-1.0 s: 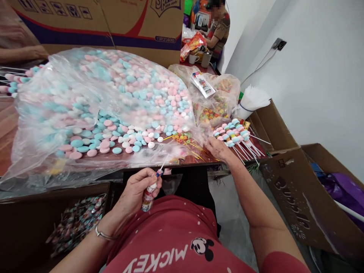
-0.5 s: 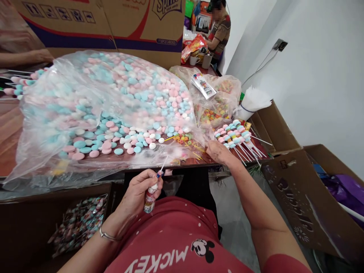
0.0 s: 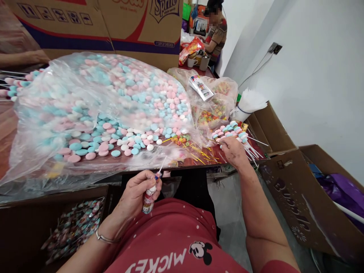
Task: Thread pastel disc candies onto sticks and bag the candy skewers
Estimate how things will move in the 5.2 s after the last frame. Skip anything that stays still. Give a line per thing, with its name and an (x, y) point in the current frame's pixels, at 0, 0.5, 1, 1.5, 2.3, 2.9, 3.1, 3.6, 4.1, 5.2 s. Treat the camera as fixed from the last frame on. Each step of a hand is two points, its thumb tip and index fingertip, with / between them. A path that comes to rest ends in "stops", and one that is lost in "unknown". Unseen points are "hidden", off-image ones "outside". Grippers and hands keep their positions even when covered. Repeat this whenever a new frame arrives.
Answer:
bagged candy skewer: (150, 196) (164, 185) (163, 184) (162, 187) (152, 196) (139, 207) (139, 161) (63, 188) hidden hidden
left hand: (159, 179)/(154, 184) (174, 168)/(172, 170) (170, 164)/(165, 166) (174, 168)/(171, 168) (172, 170)/(169, 167) (88, 165)/(131, 182) (126, 169)/(144, 180) (78, 198)/(71, 200) (70, 225)/(88, 221) (180, 168)/(179, 161)
right hand: (221, 145)/(217, 146) (185, 165)/(175, 168) (178, 166)/(172, 166) (173, 175)/(170, 173) (173, 154)/(173, 162) (157, 161)/(154, 169) (147, 170)/(143, 177) (159, 168)/(155, 172) (180, 150)/(179, 152) (189, 165)/(182, 164)

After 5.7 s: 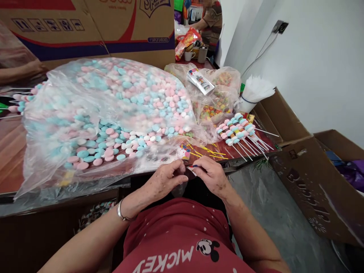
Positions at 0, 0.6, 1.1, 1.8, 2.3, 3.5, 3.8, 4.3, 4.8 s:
clear printed candy sleeve: (187, 173) (179, 186) (181, 183) (165, 178) (161, 181) (161, 183) (159, 185) (160, 193) (167, 207)
pastel candy skewer: hidden hidden (244, 137) (220, 145) (198, 158) (191, 165) (187, 172) (182, 178) (181, 185)
left hand: (186, 176)/(183, 178) (182, 177)/(180, 184) (182, 177)/(181, 183) (170, 171)/(168, 175) (169, 171)/(167, 178) (171, 175)/(165, 181) (171, 177)/(166, 182) (176, 190)/(176, 190) (184, 189)/(186, 188)
right hand: (193, 167)/(192, 171) (189, 172)/(190, 177) (243, 144)/(237, 142) (249, 150)/(242, 146) (228, 157)/(220, 155) (216, 159)/(211, 160) (212, 162)/(209, 164) (203, 163)/(202, 166) (197, 166)/(202, 170)

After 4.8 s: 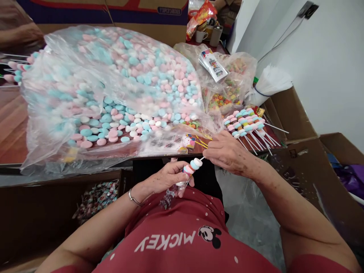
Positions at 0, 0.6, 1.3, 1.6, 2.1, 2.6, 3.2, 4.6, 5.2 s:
clear printed candy sleeve: (173, 191) (173, 175) (166, 184) (167, 181) (171, 187) (170, 181) (171, 170) (162, 182) (161, 190)
pastel candy skewer: (187, 171) (183, 168) (173, 176) (172, 177) (174, 180) (171, 178) (171, 168) (164, 179) (163, 189)
left hand: (191, 175)/(191, 175) (186, 177)/(186, 166) (175, 194)/(171, 187) (178, 187)/(174, 181) (191, 181)/(187, 172) (178, 161)/(179, 167) (173, 148)/(174, 154) (182, 164)/(174, 173) (185, 176)/(175, 184)
right hand: (206, 155)/(209, 159) (201, 154)/(206, 161) (186, 160)/(189, 161) (186, 162)/(192, 168) (176, 169)/(179, 168) (176, 158)/(174, 155) (173, 157)/(179, 139) (189, 159)/(184, 152) (183, 175)/(184, 177)

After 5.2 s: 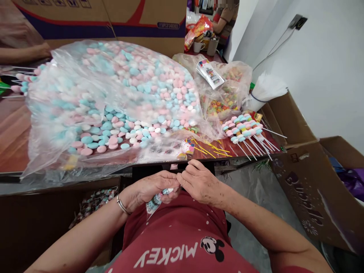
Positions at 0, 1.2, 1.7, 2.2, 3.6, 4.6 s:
clear printed candy sleeve: (159, 198) (169, 189) (168, 192) (165, 191) (176, 172) (167, 193)
pastel candy skewer: (161, 196) (170, 187) (168, 189) (166, 189) (177, 169) (169, 192)
left hand: (183, 183)/(174, 191) (181, 173)/(176, 177) (178, 173)/(172, 178) (177, 170)/(173, 177) (183, 155)/(179, 158) (188, 190)/(188, 187)
right hand: (181, 182)/(183, 185) (217, 148)/(216, 151) (208, 147)/(209, 146) (216, 141)/(208, 140) (190, 158)/(187, 163) (187, 179)/(189, 181)

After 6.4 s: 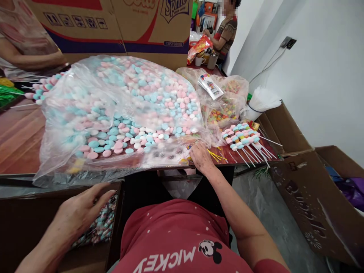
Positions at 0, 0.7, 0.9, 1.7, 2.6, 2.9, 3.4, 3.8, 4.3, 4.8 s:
clear printed candy sleeve: (173, 155) (188, 155) (187, 156) (194, 157) (191, 168) (188, 172) (185, 185) (184, 179) (166, 177) (165, 176)
pastel candy skewer: hidden hidden hidden hidden hidden hidden hidden (247, 143) (201, 157) (198, 157)
left hand: (123, 190)/(121, 185) (186, 153)/(192, 149) (183, 157)/(188, 157) (196, 164)/(190, 165) (195, 170)/(189, 171) (193, 170)/(191, 176) (191, 174)/(188, 181) (186, 176)/(184, 183) (168, 171)/(165, 175) (167, 170)/(165, 177)
right hand: (190, 151)/(190, 154) (198, 152)/(196, 154) (194, 154)/(194, 157) (202, 159)/(199, 153) (196, 163)/(198, 169) (194, 165)/(197, 164) (214, 171)/(220, 161) (255, 151)/(252, 154) (235, 162)/(229, 160) (230, 161)/(224, 159)

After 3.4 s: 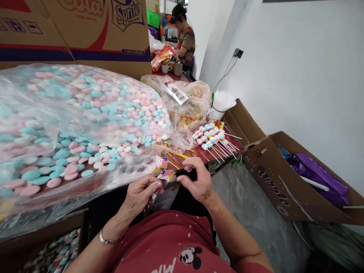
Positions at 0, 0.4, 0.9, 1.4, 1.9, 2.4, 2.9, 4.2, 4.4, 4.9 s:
clear printed candy sleeve: (160, 193) (158, 188) (137, 190) (136, 190) (137, 191) (139, 196) (138, 200) (153, 199) (156, 198) (143, 223)
pastel candy skewer: hidden (215, 140) (169, 162) (166, 162) (162, 168) (163, 178) (159, 182) (160, 190) (163, 189) (155, 204)
left hand: (162, 181)/(160, 188) (158, 185)/(156, 192) (136, 184)/(134, 189) (135, 182)/(135, 191) (140, 183)/(137, 191) (144, 190)/(139, 197) (146, 194)/(145, 196) (166, 202)/(164, 194) (169, 204)/(168, 192) (162, 200)/(158, 179)
right hand: (183, 173)/(186, 162) (222, 146)/(220, 149) (200, 160)/(195, 159) (196, 160)/(189, 160) (192, 163)/(186, 165) (187, 161)/(190, 168) (181, 163)/(185, 171) (173, 175)/(178, 179) (175, 170)/(184, 175) (172, 183)/(179, 187)

